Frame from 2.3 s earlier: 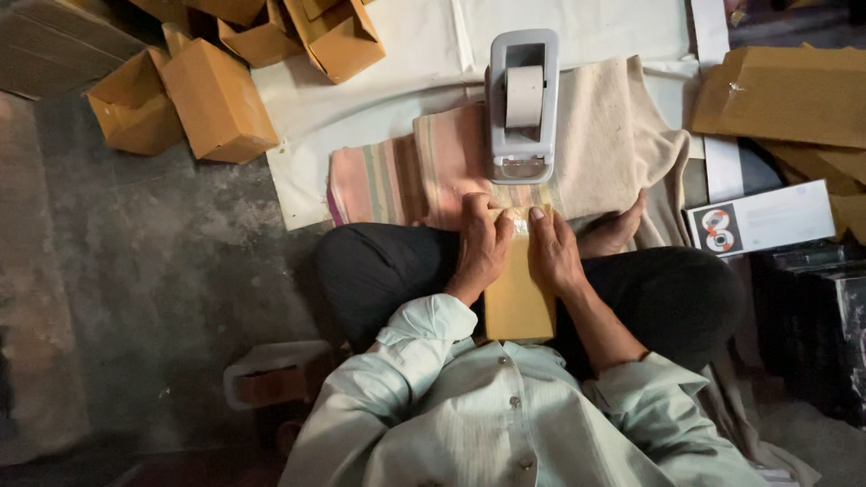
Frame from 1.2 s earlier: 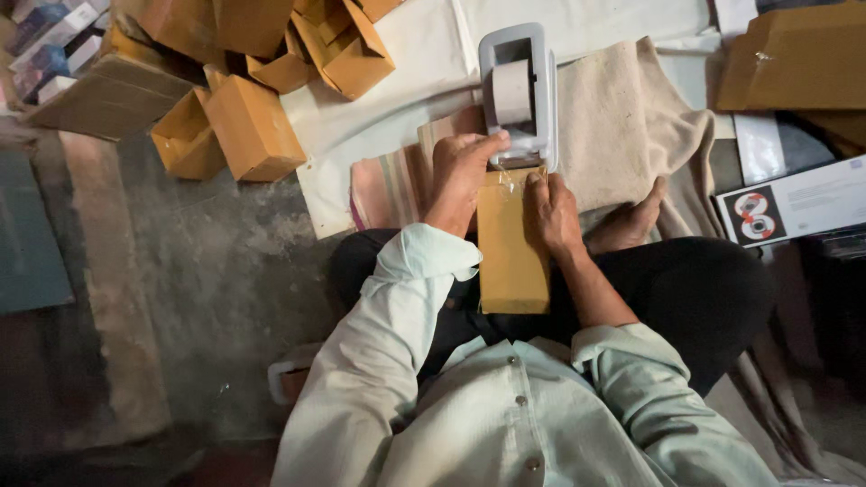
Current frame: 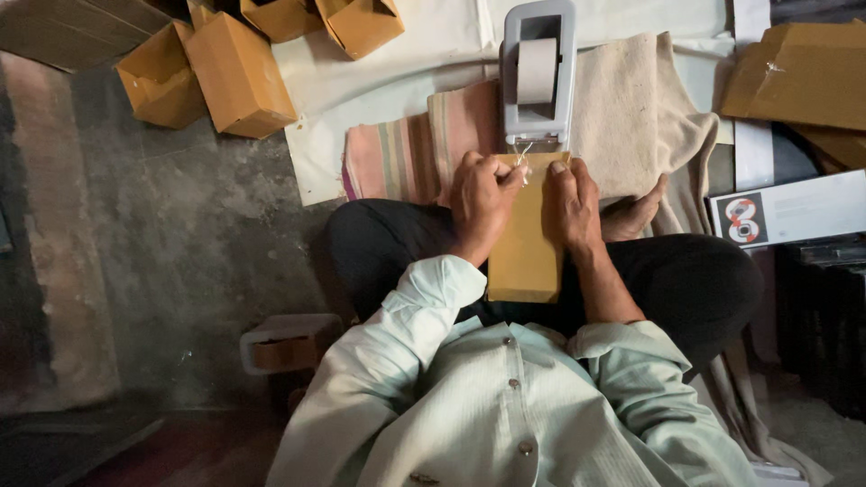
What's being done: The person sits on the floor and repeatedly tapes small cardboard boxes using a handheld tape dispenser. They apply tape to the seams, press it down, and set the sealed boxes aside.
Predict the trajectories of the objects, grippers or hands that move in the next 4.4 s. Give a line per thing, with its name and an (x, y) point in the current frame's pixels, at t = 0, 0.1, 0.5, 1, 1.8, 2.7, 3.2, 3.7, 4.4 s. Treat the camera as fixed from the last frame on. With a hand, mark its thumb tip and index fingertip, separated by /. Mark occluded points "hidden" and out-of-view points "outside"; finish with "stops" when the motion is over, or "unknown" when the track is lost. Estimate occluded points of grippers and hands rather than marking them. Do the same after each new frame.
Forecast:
small brown cardboard box: (526, 227) (527, 227) (524, 231) (533, 249) (531, 257) (530, 297) (524, 239) (533, 245) (544, 238)
left hand: (528, 171)/(505, 178) (529, 172)/(497, 174) (525, 175)/(498, 157) (517, 149)/(528, 166) (548, 171)/(547, 177) (546, 253)/(532, 233) (446, 198)/(453, 200) (455, 215)/(470, 221) (462, 204)/(470, 201)
right hand: (562, 165)/(556, 180) (564, 165)/(555, 178) (553, 168)/(544, 165) (553, 188)/(549, 181) (550, 194)/(545, 190) (535, 268)/(544, 237) (597, 255)/(599, 233) (583, 259)/(619, 247) (597, 299)/(627, 243)

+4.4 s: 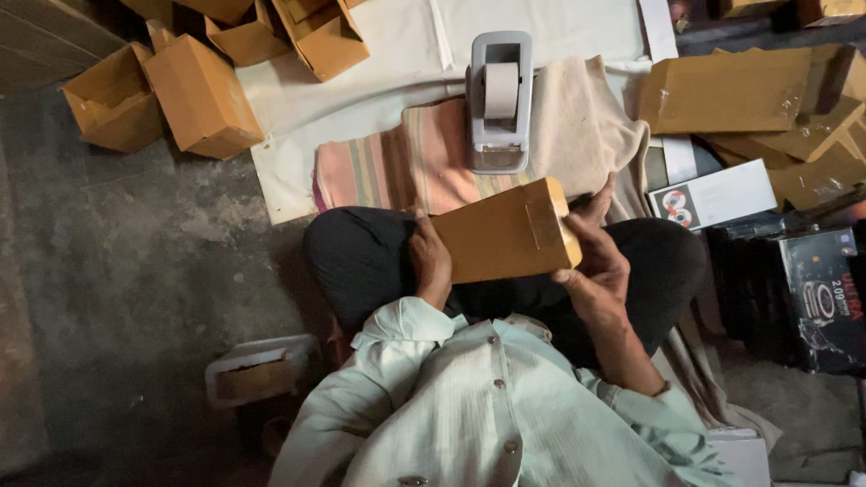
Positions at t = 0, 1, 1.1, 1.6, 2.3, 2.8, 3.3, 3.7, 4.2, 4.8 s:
small brown cardboard box: (501, 233) (499, 238) (501, 237) (501, 194) (492, 187) (511, 199) (498, 201) (513, 201) (508, 197) (497, 199)
left hand: (421, 212)/(428, 212) (425, 216)/(433, 219) (431, 216)/(436, 222) (444, 160)/(441, 166) (454, 160)/(444, 161) (529, 230)/(487, 159) (560, 204)/(553, 149) (531, 239)/(519, 174) (527, 235)/(490, 163) (535, 226)/(507, 154)
right hand: (555, 274)/(573, 221) (548, 236)/(571, 230) (550, 230)/(577, 220) (548, 166)/(554, 151) (530, 160)/(543, 149) (553, 174)/(558, 158) (543, 174)/(542, 157) (542, 174)/(562, 158) (520, 186)/(560, 161) (528, 173)/(556, 159)

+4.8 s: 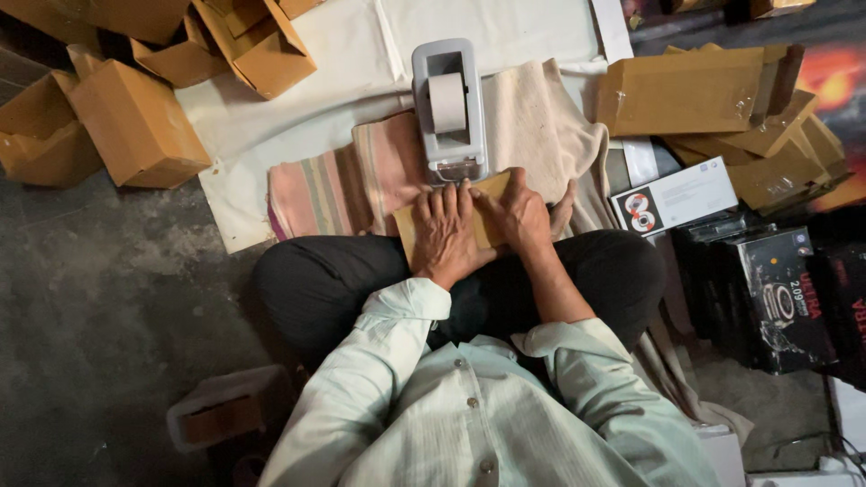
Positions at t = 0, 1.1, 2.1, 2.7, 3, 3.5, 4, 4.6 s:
small brown cardboard box: (457, 222) (455, 221) (837, 24) hidden hidden hidden hidden hidden
small brown cardboard box: (687, 92) (687, 92) (687, 92) (687, 92) (685, 104) (709, 111) (495, 236) (461, 267)
left hand: (496, 249)/(464, 179) (465, 261)/(444, 193) (457, 242)/(414, 186) (454, 241)/(445, 204) (452, 239)/(446, 199) (454, 239)/(443, 214) (440, 208)/(451, 201) (413, 231)/(417, 196)
right hand: (487, 194)/(514, 179) (503, 185)/(506, 177) (833, 113)/(848, 97) (592, 147)/(596, 131) (614, 135)/(635, 63) (645, 108)/(659, 109) (475, 267)/(481, 221) (469, 222)/(485, 187)

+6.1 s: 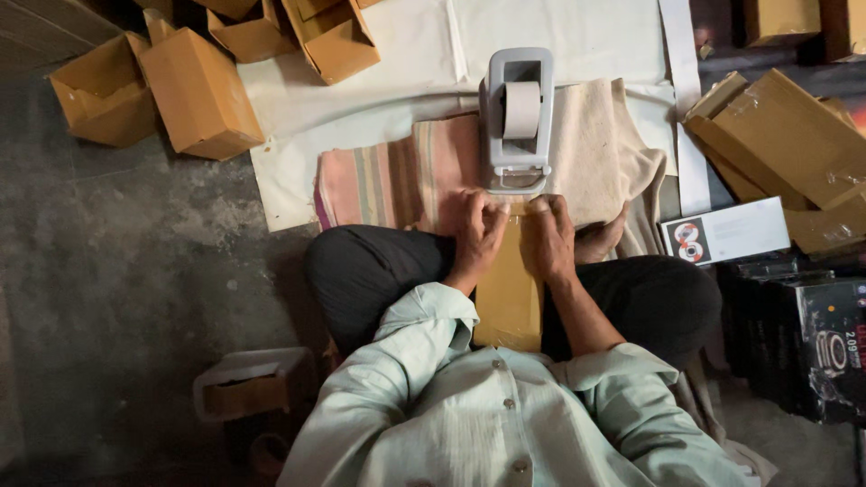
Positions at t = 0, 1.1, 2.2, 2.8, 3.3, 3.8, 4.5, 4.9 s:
left hand: (504, 209)/(491, 203) (499, 171)/(494, 175) (481, 206)/(470, 225) (513, 162)/(510, 169) (513, 142)/(510, 149) (505, 190)/(502, 189) (505, 198)/(490, 198) (505, 200)/(485, 190)
right hand: (531, 214)/(532, 211) (532, 203)/(522, 209) (527, 200)/(521, 213) (527, 202)/(520, 211) (527, 200)/(520, 208) (523, 200)/(514, 204) (530, 208)/(522, 207) (518, 209)/(523, 206)

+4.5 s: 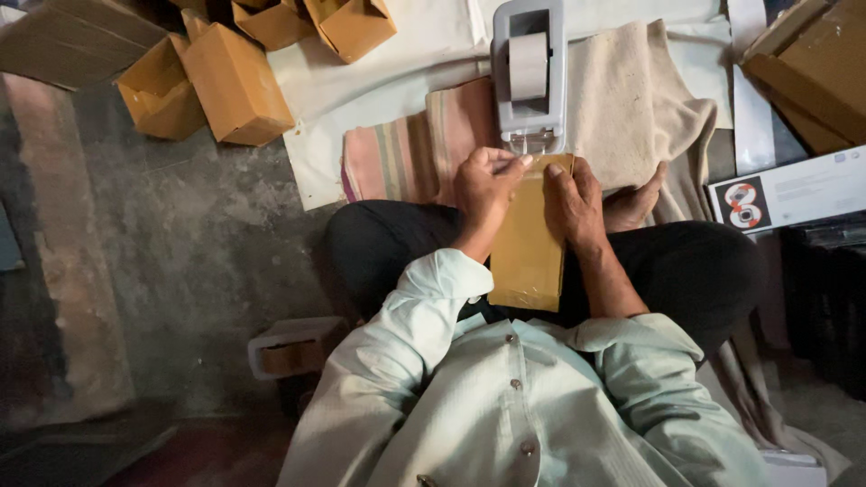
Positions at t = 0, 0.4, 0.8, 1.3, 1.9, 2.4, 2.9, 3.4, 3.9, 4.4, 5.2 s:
small brown cardboard box: (529, 234) (530, 231) (522, 241) (528, 246) (530, 255) (530, 268) (518, 279) (513, 253) (536, 253) (523, 258) (501, 242)
left hand: (527, 158)/(512, 160) (526, 161)/(506, 151) (492, 158)/(453, 137) (530, 159)/(530, 176) (541, 157)/(539, 168) (522, 193)/(532, 190) (535, 236)/(516, 205) (458, 209)/(452, 209) (527, 259)/(462, 206) (588, 308)/(582, 215) (525, 266)/(460, 209)
right hand: (555, 168)/(550, 167) (537, 170)/(547, 166) (525, 176)/(546, 180) (538, 181)/(539, 176) (539, 192)/(539, 191) (535, 222)/(539, 214) (522, 264)/(521, 232) (583, 244)/(585, 225) (596, 235)/(671, 194) (595, 243)/(656, 204) (549, 227)/(560, 223)

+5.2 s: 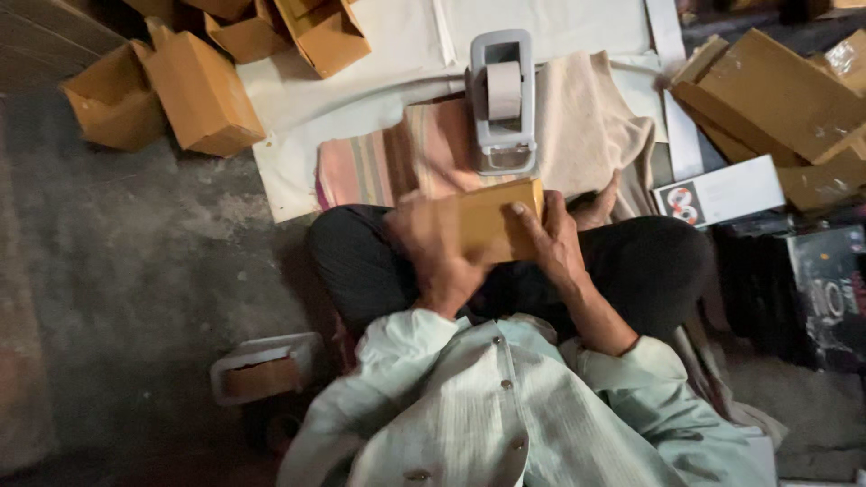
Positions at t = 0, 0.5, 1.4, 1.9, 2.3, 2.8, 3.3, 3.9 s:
small brown cardboard box: (480, 226) (499, 213) (507, 214) (504, 226) (502, 221) (515, 205) (519, 208) (511, 210)
left hand: (505, 244)/(444, 192) (472, 205)/(433, 178) (489, 195)/(457, 177) (575, 240)/(559, 176) (574, 233)/(563, 161) (525, 249)/(501, 170) (529, 239)/(502, 176) (475, 163)/(470, 173)
right hand: (522, 210)/(530, 208) (547, 201)/(581, 189) (561, 182)/(557, 173) (578, 180)/(614, 174) (553, 199)/(557, 174) (550, 183)/(556, 167) (563, 174)/(572, 167) (554, 174)/(555, 160)

